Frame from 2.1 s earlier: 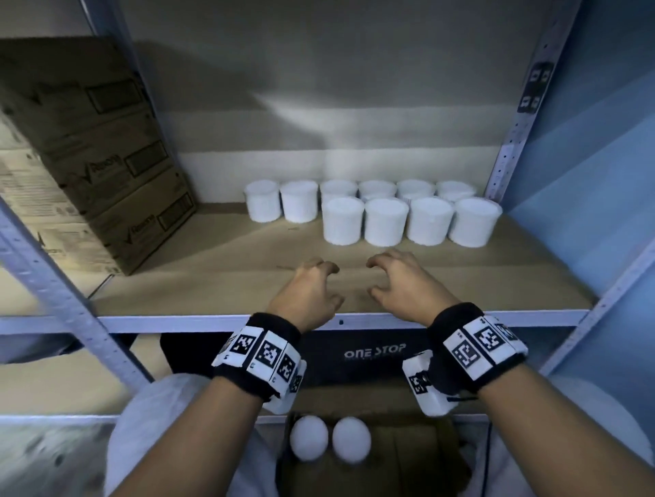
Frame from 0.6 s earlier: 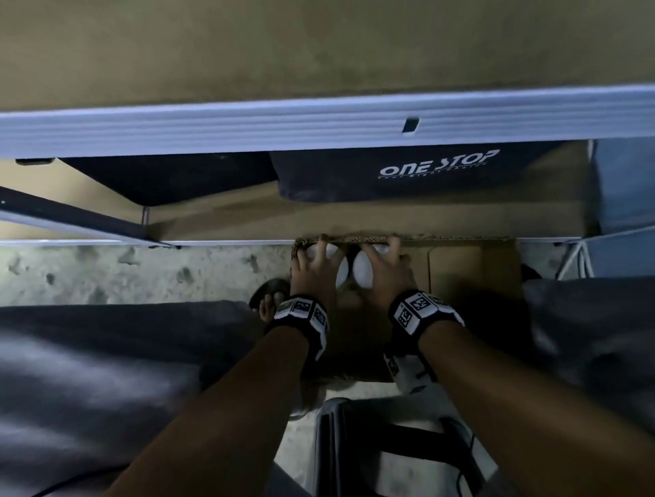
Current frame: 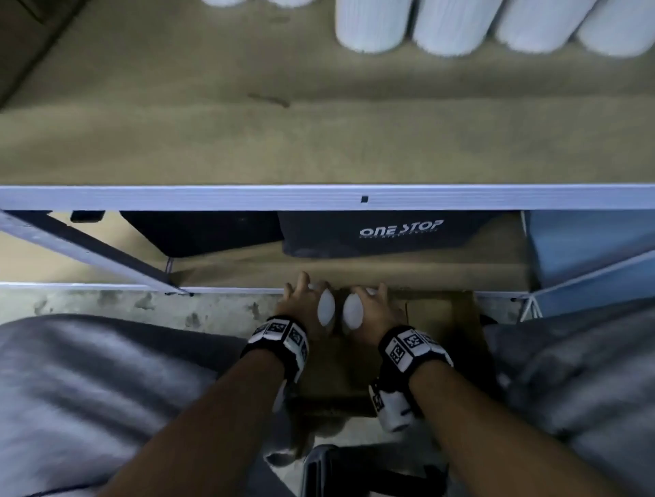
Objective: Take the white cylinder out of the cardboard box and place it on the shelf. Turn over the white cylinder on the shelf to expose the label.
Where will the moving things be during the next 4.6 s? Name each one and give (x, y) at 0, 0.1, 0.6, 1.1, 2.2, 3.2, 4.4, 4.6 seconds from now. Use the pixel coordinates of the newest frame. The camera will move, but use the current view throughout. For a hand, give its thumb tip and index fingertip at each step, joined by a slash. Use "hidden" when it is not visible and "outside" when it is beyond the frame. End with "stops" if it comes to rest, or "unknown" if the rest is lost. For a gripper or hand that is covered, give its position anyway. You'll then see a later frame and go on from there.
white cylinder tub with label: (321, 307) (320, 304) (304, 289) (312, 191) (299, 100) outside outside outside
white cylinder tub with label: (356, 310) (360, 307) (386, 286) (447, 171) (396, 101) (271, 5) stops
left hand: (331, 327)/(325, 283) (326, 327)/(325, 277) (318, 314)/(330, 224) (332, 220)/(342, 82) (294, 95)/(300, 67) outside outside outside
right hand: (345, 325)/(350, 288) (348, 328)/(356, 286) (373, 315)/(371, 227) (421, 201)/(424, 70) (399, 99)/(396, 64) outside outside outside

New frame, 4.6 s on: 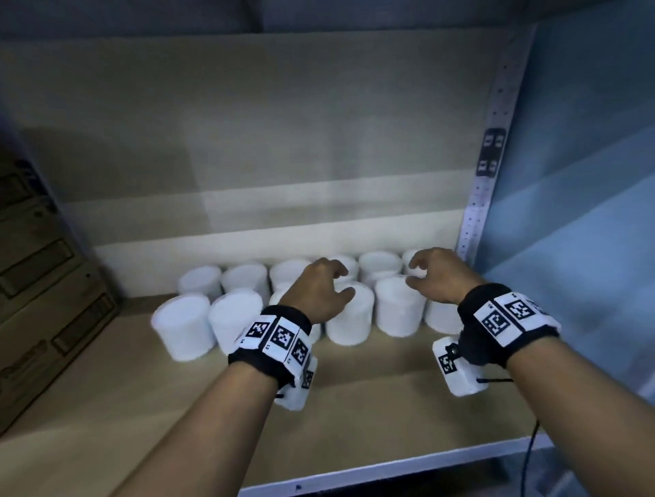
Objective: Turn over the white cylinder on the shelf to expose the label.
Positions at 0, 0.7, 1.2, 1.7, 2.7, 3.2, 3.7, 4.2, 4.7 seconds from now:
white cylinder tub with label: (443, 316) (450, 303) stops
left hand: (353, 289)/(346, 271) (417, 292)/(402, 276) (417, 293)/(402, 278) (416, 292)/(402, 279) (417, 293)/(402, 279) (417, 292)/(402, 279) (417, 293)/(403, 279) (401, 298)/(412, 282) (421, 291)/(398, 277)
right hand: (405, 279)/(409, 268) (452, 288)/(461, 279) (469, 294)/(446, 281) (443, 293)/(449, 279) (452, 294)/(444, 280) (443, 291)/(453, 276) (462, 293)/(442, 280) stops

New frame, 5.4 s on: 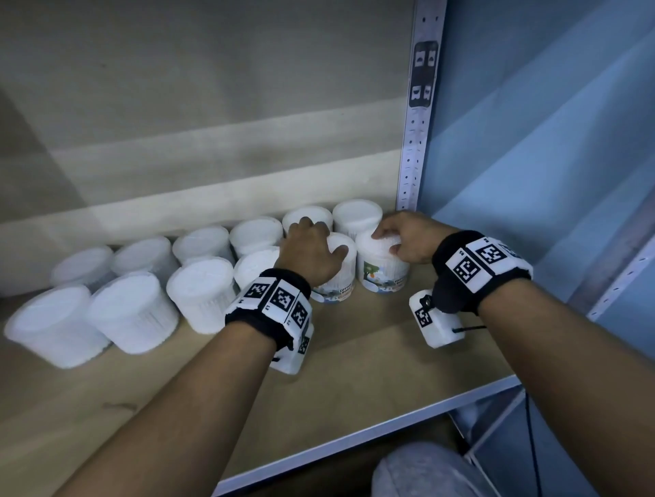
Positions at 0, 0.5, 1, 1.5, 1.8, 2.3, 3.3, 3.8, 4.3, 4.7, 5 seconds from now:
white cylinder tub with label: (203, 294) (203, 294) (203, 294) (203, 294) (203, 294) (203, 294) (212, 300) (223, 296) stops
white cylinder tub with label: (255, 267) (255, 267) (255, 267) (255, 267) (255, 267) (255, 267) (255, 267) (262, 287) stops
white cylinder tub with label: (335, 271) (334, 271) (334, 270) (336, 276) (347, 301) (373, 343) (372, 362) stops
white cylinder tub with label: (382, 261) (382, 262) (381, 261) (383, 264) (401, 291) (446, 352) (402, 322) stops
left hand: (343, 246)/(325, 231) (344, 254)/(330, 236) (343, 254)/(330, 234) (347, 260)/(333, 242) (360, 286)/(347, 263) (391, 337)/(376, 305) (213, 279)/(208, 261) stops
right hand: (394, 246)/(372, 234) (393, 247)/(371, 235) (383, 249)/(376, 231) (383, 253)/(377, 235) (400, 276)/(391, 257) (438, 326)/(425, 302) (269, 256)/(269, 249) (250, 273)/(271, 255) (265, 266)/(265, 251) (241, 275)/(267, 247) (245, 273)/(262, 247)

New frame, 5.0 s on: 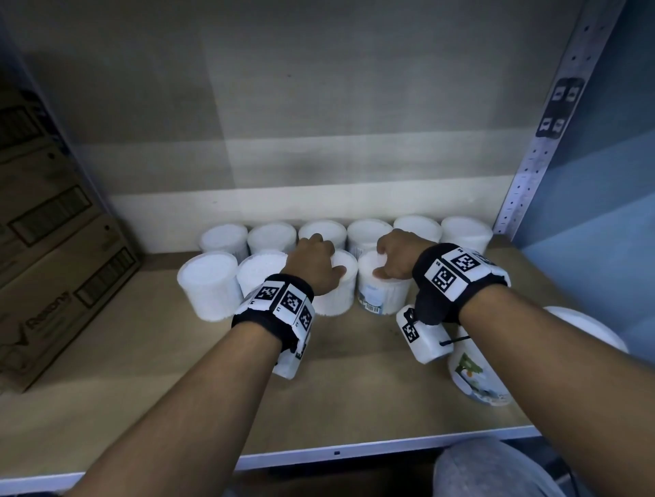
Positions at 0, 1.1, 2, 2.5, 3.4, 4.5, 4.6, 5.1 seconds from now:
white cylinder tub with label: (335, 285) (335, 285) (335, 285) (332, 287) (333, 285) (332, 285) (332, 288) (332, 338)
white cylinder tub with label: (383, 283) (383, 283) (382, 282) (382, 283) (382, 283) (383, 283) (384, 287) (393, 338)
left hand: (343, 265)/(329, 250) (343, 265)/(330, 251) (343, 265)/(331, 250) (321, 264)/(347, 254) (334, 270)/(346, 251) (342, 270)/(339, 250) (342, 274)/(340, 253) (346, 324)/(343, 295)
right hand: (371, 267)/(383, 246) (389, 274)/(378, 253) (374, 268)/(382, 248) (375, 270)/(384, 248) (376, 271)/(384, 248) (377, 274)/(385, 249) (378, 277)/(386, 252) (390, 331)/(390, 293)

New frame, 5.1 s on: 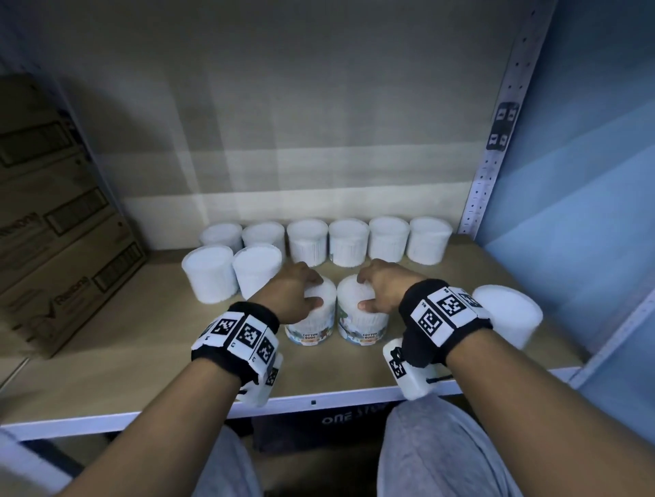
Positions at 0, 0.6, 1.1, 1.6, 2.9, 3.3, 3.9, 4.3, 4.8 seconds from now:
white cylinder tub with label: (210, 274) (210, 274) (210, 274) (218, 284) (219, 279) stops
white cylinder tub with label: (311, 313) (323, 334) stops
white cylinder tub with label: (361, 310) (379, 332) (369, 350) stops
left hand: (322, 297)/(320, 276) (337, 320)/(334, 295) (317, 293)/(325, 276) (230, 265)/(232, 252) (213, 261)/(209, 249) stops
right hand: (357, 302)/(360, 275) (374, 327)/(374, 294) (360, 290)/(363, 273) (270, 258)/(277, 250) (261, 258)/(246, 251) (243, 265)/(255, 245) (249, 258)/(252, 243) (247, 269)/(253, 248) (244, 268)/(252, 247)

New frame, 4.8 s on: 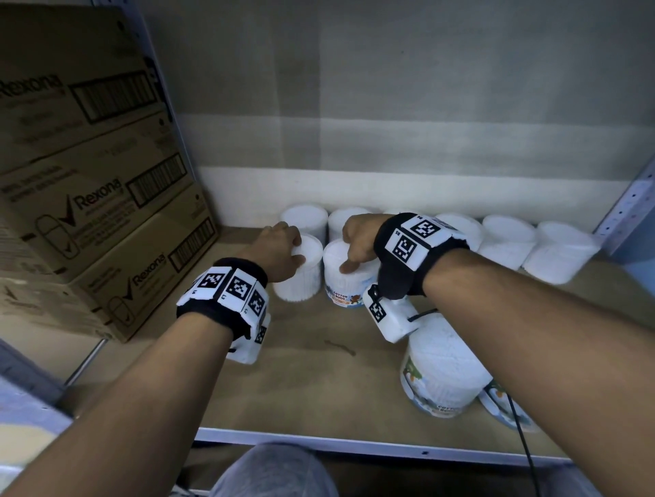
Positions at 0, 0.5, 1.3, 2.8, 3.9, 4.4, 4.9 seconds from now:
white cylinder tub with label: (299, 270) (298, 270) (301, 270) (302, 269) (301, 272) (281, 324) (280, 369)
white cylinder tub with label: (349, 274) (349, 273) (345, 276) (342, 274) (343, 280) (339, 324) (350, 371)
left hand: (301, 255)/(296, 239) (302, 256)/(297, 239) (305, 237)/(297, 224) (290, 256)/(308, 236) (305, 260)/(303, 240) (287, 302)/(289, 278) (293, 341)/(292, 312)
right hand: (338, 267)/(345, 240) (346, 270)/(344, 242) (342, 279)/(343, 246) (344, 268)/(345, 245) (344, 274)/(344, 243) (336, 321)/(335, 285) (349, 374)/(337, 320)

